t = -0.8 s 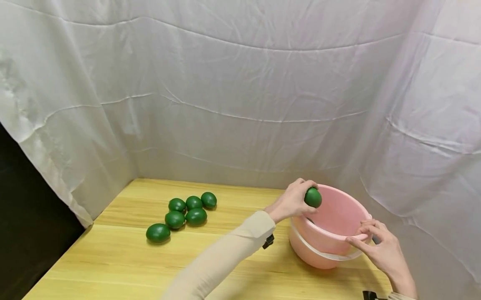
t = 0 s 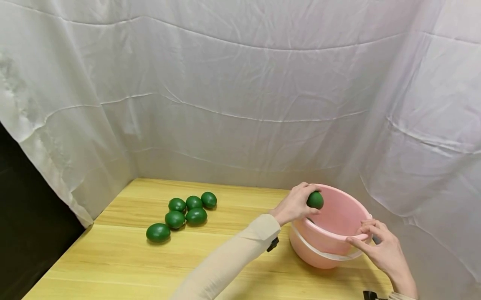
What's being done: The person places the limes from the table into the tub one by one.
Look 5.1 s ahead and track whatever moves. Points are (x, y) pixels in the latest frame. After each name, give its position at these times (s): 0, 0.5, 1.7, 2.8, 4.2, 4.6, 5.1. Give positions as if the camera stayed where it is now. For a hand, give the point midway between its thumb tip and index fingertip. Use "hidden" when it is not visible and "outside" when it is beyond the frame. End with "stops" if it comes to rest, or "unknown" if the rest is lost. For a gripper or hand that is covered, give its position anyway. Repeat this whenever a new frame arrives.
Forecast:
green lime: (315, 201) (315, 201) (320, 225) stops
green lime: (209, 200) (209, 200) (209, 200) (209, 200) (208, 199) (213, 201) (224, 206)
left hand: (323, 202) (322, 203) (310, 196) (268, 186) (220, 197) (224, 199) (231, 206)

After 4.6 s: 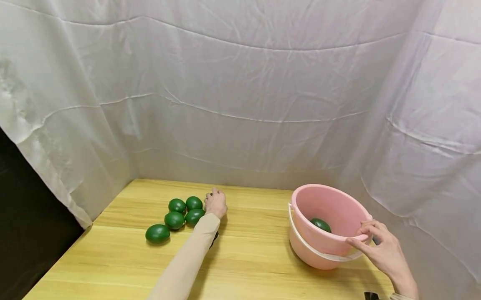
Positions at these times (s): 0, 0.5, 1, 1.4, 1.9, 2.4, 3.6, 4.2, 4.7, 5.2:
green lime: (213, 202) (224, 207) (231, 201) (236, 197) (245, 194) (258, 190) (287, 189) (296, 191) (307, 196) (308, 197)
left hand: (224, 200) (231, 207) (237, 201) (242, 198) (253, 195) (266, 192) (297, 189) (306, 192) (315, 197) (316, 197)

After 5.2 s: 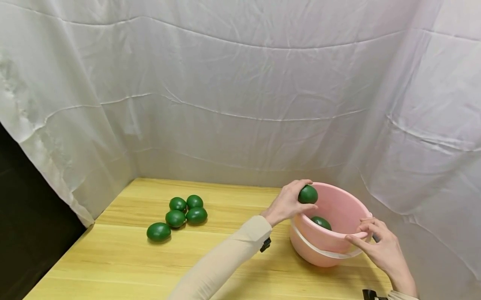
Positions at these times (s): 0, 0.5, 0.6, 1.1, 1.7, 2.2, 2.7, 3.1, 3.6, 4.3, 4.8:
green lime: (307, 195) (308, 196) (308, 197) (307, 215) hidden hidden hidden hidden hidden hidden hidden
left hand: (316, 195) (317, 197) (317, 197) (312, 194) (298, 193) (275, 194) (255, 201) (238, 205) (225, 207) (204, 213) (209, 213)

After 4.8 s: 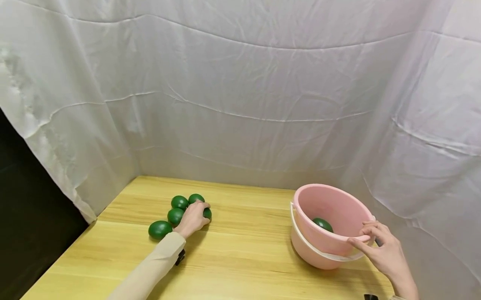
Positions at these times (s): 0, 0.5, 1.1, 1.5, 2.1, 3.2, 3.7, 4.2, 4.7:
green lime: (203, 214) (208, 216) (209, 215) (212, 209) (220, 201) (238, 192) (250, 188) (264, 189) (279, 188)
left hand: (211, 213) (217, 217) (218, 215) (221, 212) (230, 203) (248, 193) (261, 189) (276, 190) (290, 189)

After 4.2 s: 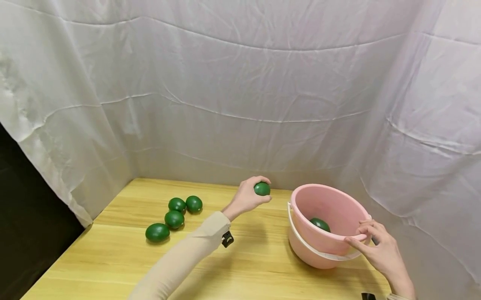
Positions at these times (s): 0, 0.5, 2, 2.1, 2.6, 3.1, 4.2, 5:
green lime: (262, 189) (276, 188) (304, 195) (306, 196) (310, 197) (310, 212) hidden hidden
left hand: (273, 190) (287, 189) (313, 194) (315, 196) (319, 197) (320, 191) (308, 191) (262, 193)

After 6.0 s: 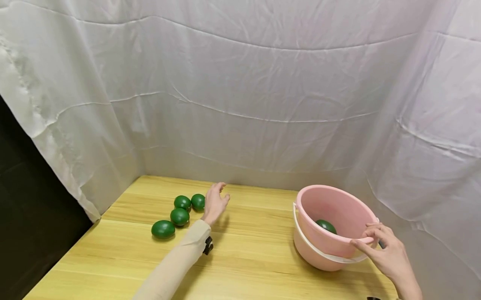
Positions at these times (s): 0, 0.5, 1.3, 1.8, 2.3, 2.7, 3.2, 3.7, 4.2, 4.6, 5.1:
green lime: (198, 202) (198, 202) (205, 203) (212, 203) (214, 201) (215, 201) (217, 198) (221, 194) (229, 190) (240, 186) (257, 182)
green lime: (183, 203) (183, 203) (184, 203) (189, 199) (196, 195) (203, 190) (196, 194) stops
left hand: (230, 189) (215, 197) (215, 198) (218, 202) (222, 205) (222, 202) (223, 198) (226, 193) (236, 189) (247, 186) (266, 182)

